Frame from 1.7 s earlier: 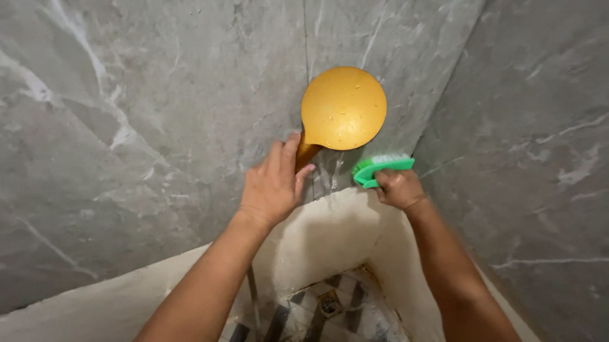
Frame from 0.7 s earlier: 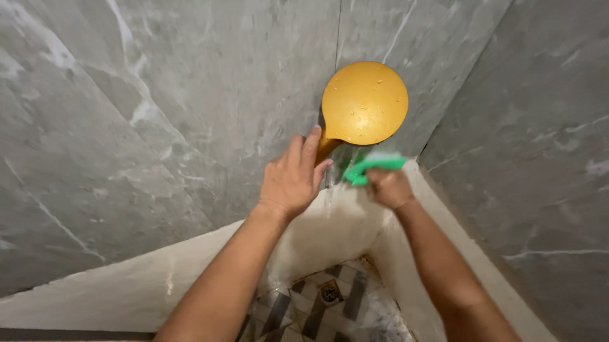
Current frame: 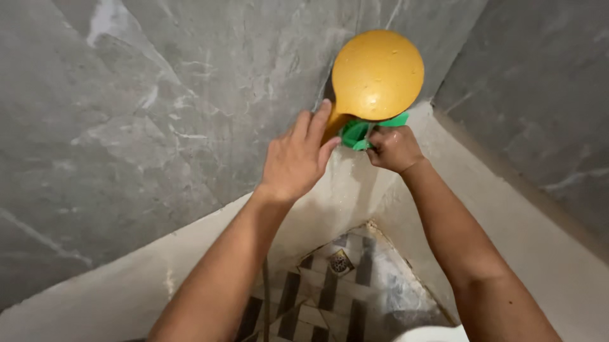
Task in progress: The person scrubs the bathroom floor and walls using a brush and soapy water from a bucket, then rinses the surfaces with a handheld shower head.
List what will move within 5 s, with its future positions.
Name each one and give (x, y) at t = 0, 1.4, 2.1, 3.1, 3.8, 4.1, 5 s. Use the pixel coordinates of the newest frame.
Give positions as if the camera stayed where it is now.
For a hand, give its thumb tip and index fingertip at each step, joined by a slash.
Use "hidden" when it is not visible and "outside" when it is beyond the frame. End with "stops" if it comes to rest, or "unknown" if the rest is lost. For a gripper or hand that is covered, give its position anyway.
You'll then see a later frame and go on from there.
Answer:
golden yellow handheld shower head: (374, 80) (289, 104) (256, 110) (331, 166) (357, 183) (375, 191) (382, 207)
green scrub brush: (371, 128) (362, 149) (377, 138) (372, 175) (396, 178) (393, 208) (417, 193)
left hand: (338, 146)/(325, 106) (250, 169)/(231, 128) (223, 170)/(201, 130) (308, 205)/(298, 181) (338, 210)/(331, 197) (355, 213)/(350, 201) (361, 228)/(359, 214)
right hand: (372, 153)/(372, 149) (350, 171)/(343, 165) (352, 165)/(348, 149) (351, 189)/(362, 174) (385, 185)/(390, 180) (388, 208)/(392, 202) (395, 206)/(392, 201)

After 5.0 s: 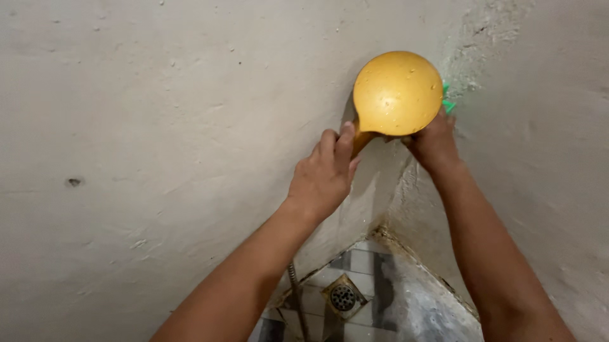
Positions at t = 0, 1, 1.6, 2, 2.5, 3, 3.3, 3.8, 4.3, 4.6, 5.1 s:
golden yellow handheld shower head: (394, 98) (387, 87) (424, 47) (424, 67) (408, 84) (388, 103) (374, 113) (346, 110) (255, 137) (303, 130) (271, 137)
green scrub brush: (445, 104) (414, 127) (408, 122) (391, 164) (384, 166) (381, 161) (368, 149) (359, 163) (370, 143) (358, 145) (348, 179)
left hand: (357, 165)/(348, 126) (351, 156)/(339, 114) (386, 120)/(377, 75) (390, 130)/(381, 89) (370, 146)/(363, 107) (350, 160)/(344, 121) (334, 167)/(331, 128) (310, 171)/(300, 127) (229, 212)/(200, 172) (274, 196)/(254, 159) (239, 203)/(215, 170)
right hand: (408, 144)/(401, 132) (408, 141)/(404, 138) (401, 142)/(398, 132) (389, 169)/(389, 157) (370, 189)/(376, 174) (360, 182)/(368, 169) (352, 160)/(376, 131) (349, 182)/(358, 171) (341, 170)/(353, 160) (333, 176)/(343, 161) (330, 203)/(335, 192)

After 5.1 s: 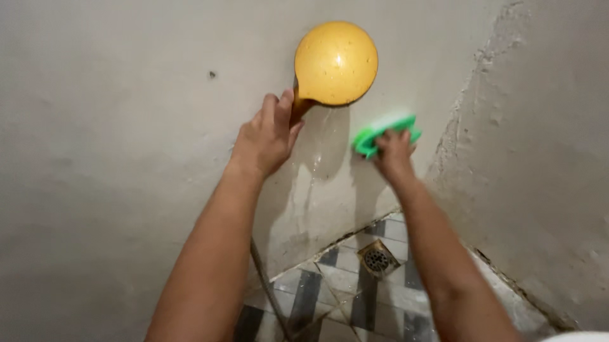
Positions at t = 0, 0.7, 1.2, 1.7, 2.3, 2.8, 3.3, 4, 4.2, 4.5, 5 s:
golden yellow handheld shower head: (333, 67) (310, 60) (306, 59) (308, 58) (308, 62) (304, 65) (306, 63) (274, 44) outside outside (143, 67)
green scrub brush: (385, 134) (372, 122) (383, 99) (360, 127) (360, 90) (323, 113) (332, 126) (333, 94) (304, 153) (302, 46) (301, 36)
left hand: (300, 128)/(288, 92) (275, 124)/(262, 88) (273, 123)/(259, 86) (274, 122)/(262, 84) (273, 124)/(262, 86) (270, 125)/(258, 86) (270, 124)/(259, 86) (248, 117)/(230, 76) (212, 94)/(176, 45) (170, 95)/(125, 43) (128, 150)/(85, 103)
right hand: (368, 156)/(373, 145) (353, 146)/(357, 136) (360, 119)/(370, 114) (335, 150)/(340, 141) (336, 131)/(337, 116) (308, 145)/(307, 129) (315, 146)/(321, 132) (310, 133)/(313, 122) (297, 165)/(289, 155) (274, 100)/(281, 91) (276, 87)/(274, 69)

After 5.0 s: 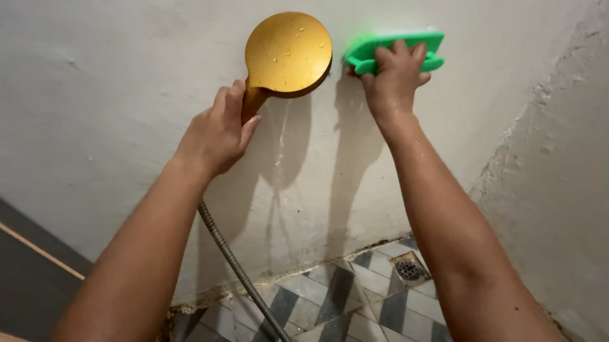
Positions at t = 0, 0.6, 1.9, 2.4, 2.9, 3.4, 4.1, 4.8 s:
golden yellow handheld shower head: (285, 59) (259, 40) (258, 76) (248, 97) (188, 110) (135, 116) (76, 119) (119, 137)
green scrub brush: (394, 51) (353, 54) (328, 160) (327, 131) (284, 140) (227, 142) (191, 222) (231, 216)
left hand: (256, 121)/(242, 80) (239, 112)/(217, 75) (231, 141)/(214, 106) (219, 158)/(202, 122) (171, 172)/(144, 140) (131, 181)/(94, 152) (83, 187)/(32, 161) (112, 200)/(74, 171)
right hand: (362, 91)/(365, 76) (318, 91)/(328, 79) (309, 180)/(311, 162) (304, 152)/(305, 139) (254, 167)/(260, 151) (199, 179)/(197, 159) (162, 243)/(161, 217) (207, 234)/(204, 219)

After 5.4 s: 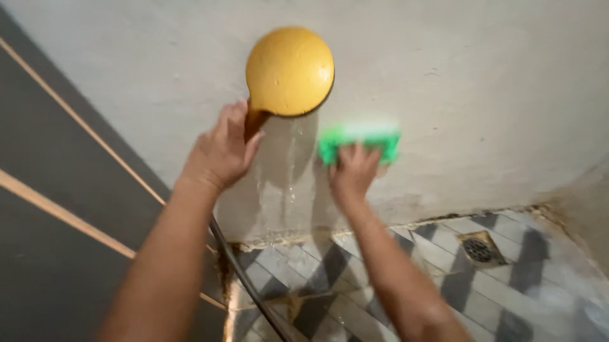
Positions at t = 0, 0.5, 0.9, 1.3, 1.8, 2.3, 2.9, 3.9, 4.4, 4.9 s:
golden yellow handheld shower head: (286, 75) (319, 111) (292, 131) (259, 196) (291, 219) (276, 227) (271, 231) stops
green scrub brush: (359, 143) (365, 182) (347, 193) (334, 205) (333, 236) (331, 237) (309, 245) (332, 244) (351, 242) (361, 239)
left hand: (261, 135)/(245, 99) (289, 161)/(278, 129) (272, 183)/(256, 158) (250, 237)/(233, 215) (273, 254)/(264, 231) (263, 263)/(250, 240) (258, 264)/(247, 242) stops
right hand: (333, 162)/(337, 146) (345, 194)/(345, 183) (329, 202)/(332, 197) (315, 222)/(319, 216) (313, 251)/(320, 241) (314, 255)/(321, 243) (300, 258)/(302, 245) (310, 259)/(321, 245) (323, 249)/(334, 243) (335, 246)/(345, 241)

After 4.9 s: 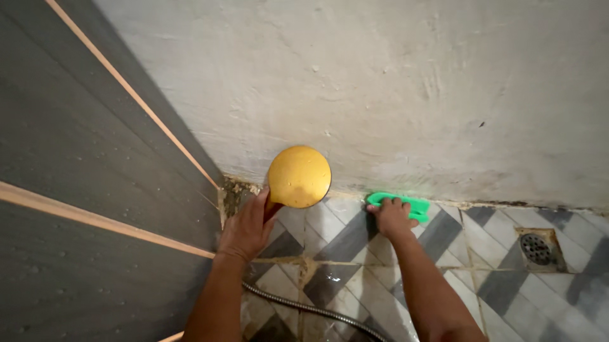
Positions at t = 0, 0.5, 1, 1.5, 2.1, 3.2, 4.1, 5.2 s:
golden yellow handheld shower head: (297, 180) (297, 178) (306, 180) (410, 180) (442, 183) (433, 196) (422, 195) (496, 197)
green scrub brush: (398, 205) (369, 201) (361, 203) (386, 212) (474, 224) (429, 235) (393, 242) (599, 301)
left hand: (275, 217)/(265, 188) (275, 216)/(266, 187) (282, 215)/(274, 186) (365, 204)/(369, 174) (394, 200)/(410, 173) (392, 213)/(402, 187) (383, 214)/(391, 187) (445, 209)/(461, 184)
right hand: (365, 206)/(376, 203) (336, 208)/(349, 203) (342, 215)/(347, 205) (379, 217)/(386, 208) (437, 229)/(450, 216) (433, 261)/(445, 232) (405, 267)/(405, 238) (552, 298)/(596, 290)

